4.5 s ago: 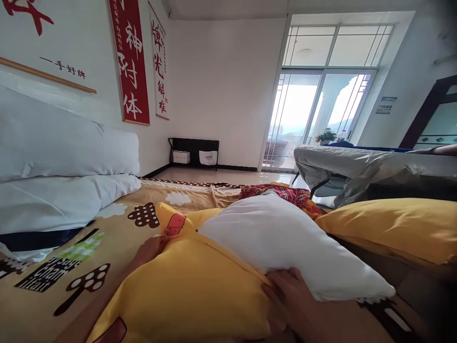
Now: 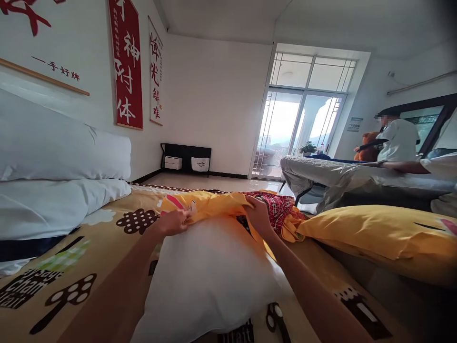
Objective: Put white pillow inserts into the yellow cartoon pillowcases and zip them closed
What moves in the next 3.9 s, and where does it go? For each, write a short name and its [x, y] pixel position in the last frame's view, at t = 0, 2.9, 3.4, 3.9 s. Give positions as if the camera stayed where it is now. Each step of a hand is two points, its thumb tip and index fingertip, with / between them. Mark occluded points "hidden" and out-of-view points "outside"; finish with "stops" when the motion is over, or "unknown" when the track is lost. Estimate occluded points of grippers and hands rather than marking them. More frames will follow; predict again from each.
yellow cartoon rabbit pillowcase: [211, 205] [211, 286] [214, 248] [217, 209]
left hand: [187, 222]/[192, 213] outside unknown

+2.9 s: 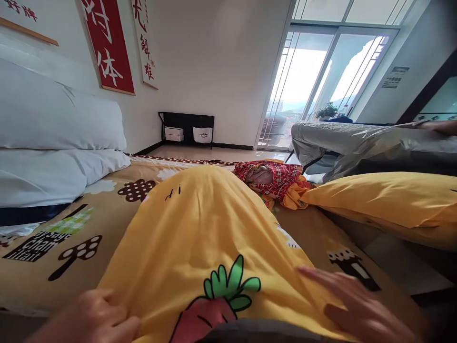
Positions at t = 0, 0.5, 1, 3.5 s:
white pillow insert with navy stripe: [250, 333] [250, 333] [250, 333] [210, 225]
yellow cartoon rabbit pillowcase: [207, 248] [209, 214] [212, 177] [208, 182]

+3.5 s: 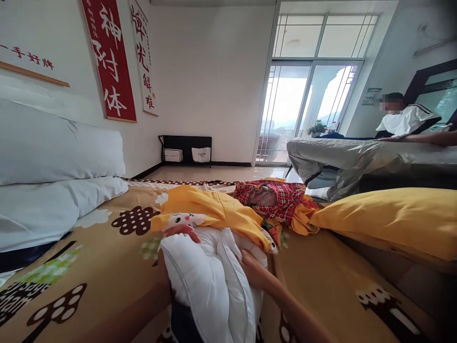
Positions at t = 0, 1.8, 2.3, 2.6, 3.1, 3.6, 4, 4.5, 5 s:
white pillow insert with navy stripe: [213, 276] [209, 302] [210, 304] [212, 303] [208, 303] [209, 301] [207, 308] [206, 312] [214, 311]
left hand: [181, 241]/[191, 237] [226, 252]/[208, 261] [223, 255]/[213, 268] [223, 251]/[212, 262] [220, 248]/[208, 258] [225, 254]/[216, 266] [232, 259]/[212, 262] [217, 233]/[214, 259] [196, 232]/[197, 231]
right hand: [225, 251]/[226, 268] [220, 267]/[228, 273] [253, 294]/[247, 274] unknown

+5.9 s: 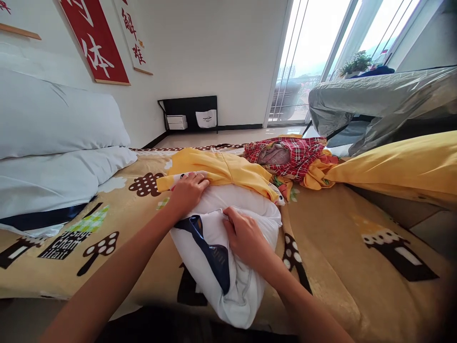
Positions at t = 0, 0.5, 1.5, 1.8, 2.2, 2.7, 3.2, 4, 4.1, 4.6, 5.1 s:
white pillow insert with navy stripe: [225, 248] [224, 243] [236, 235] [244, 237] [245, 237] [222, 224] [228, 222] [222, 229] [221, 227] [220, 228] [239, 224]
yellow cartoon rabbit pillowcase: [220, 171] [220, 170] [218, 169] [216, 169] [215, 164] [210, 169] [214, 165] [214, 169] [213, 168] [214, 170] [210, 172]
left hand: [204, 186]/[207, 185] [199, 180]/[201, 175] [181, 202]/[183, 202] [181, 210]/[185, 209] [199, 196]/[200, 195] [182, 205]/[181, 206] [195, 195]/[186, 190] [185, 195]/[187, 189] [185, 194]/[186, 190] [197, 204]/[199, 193] [190, 205]/[197, 200]
right hand: [227, 220]/[221, 217] [227, 218]/[220, 214] [268, 198]/[268, 199] [273, 203]/[275, 203] [276, 203]/[272, 206] [219, 192]/[216, 191] [241, 188]/[236, 189] [197, 196]/[195, 196] [199, 191]/[199, 191] [202, 192]/[202, 195] [206, 282]/[194, 257]

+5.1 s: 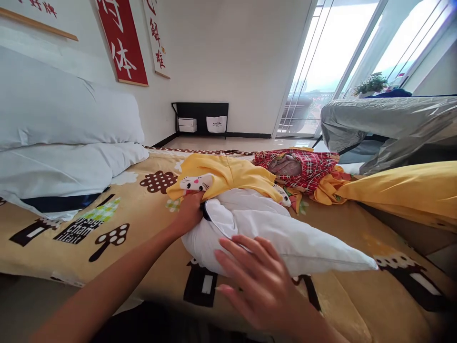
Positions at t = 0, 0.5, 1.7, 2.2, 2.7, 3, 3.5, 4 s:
white pillow insert with navy stripe: [253, 229] [245, 220] [274, 210] [274, 212] [275, 214] [275, 215] [234, 217] [193, 243]
yellow cartoon rabbit pillowcase: [225, 175] [222, 173] [223, 166] [221, 157] [223, 170] [223, 179] [217, 165] [197, 162]
left hand: [203, 205]/[209, 201] [205, 192]/[207, 187] [207, 194]/[210, 191] [215, 197]/[219, 197] [217, 201]/[219, 208] [212, 219]/[215, 222] [230, 182]/[230, 184] [193, 187]/[196, 179]
right hand: [225, 279]/[214, 254] [216, 220]/[215, 214] [219, 234]/[209, 218] unknown

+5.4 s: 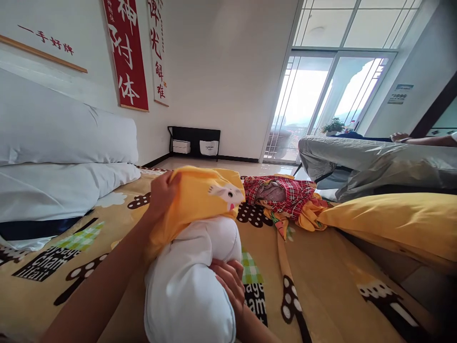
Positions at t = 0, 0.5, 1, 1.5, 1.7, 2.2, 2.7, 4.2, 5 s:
white pillow insert with navy stripe: [193, 278] [202, 272] [201, 280] [192, 255] [194, 259] [193, 253] [226, 250] [181, 214] [170, 213]
yellow cartoon rabbit pillowcase: [196, 197] [197, 202] [194, 200] [194, 198] [196, 198] [184, 202] [215, 177] [186, 181] [173, 200]
left hand: [177, 175]/[171, 185] [170, 200]/[174, 192] [185, 221]/[189, 220] [191, 214]/[175, 219] [191, 218]/[181, 224] [184, 227]/[185, 235] [211, 207]/[211, 229] [151, 178]/[141, 185] [131, 176]/[119, 168]
right hand: [216, 303]/[212, 277] [223, 278]/[217, 267] [221, 306]/[223, 275] [199, 244]/[207, 245] [197, 235]/[200, 234] [205, 233]/[203, 228] [220, 273]/[269, 244] [171, 226]/[177, 199] [230, 202]/[229, 196]

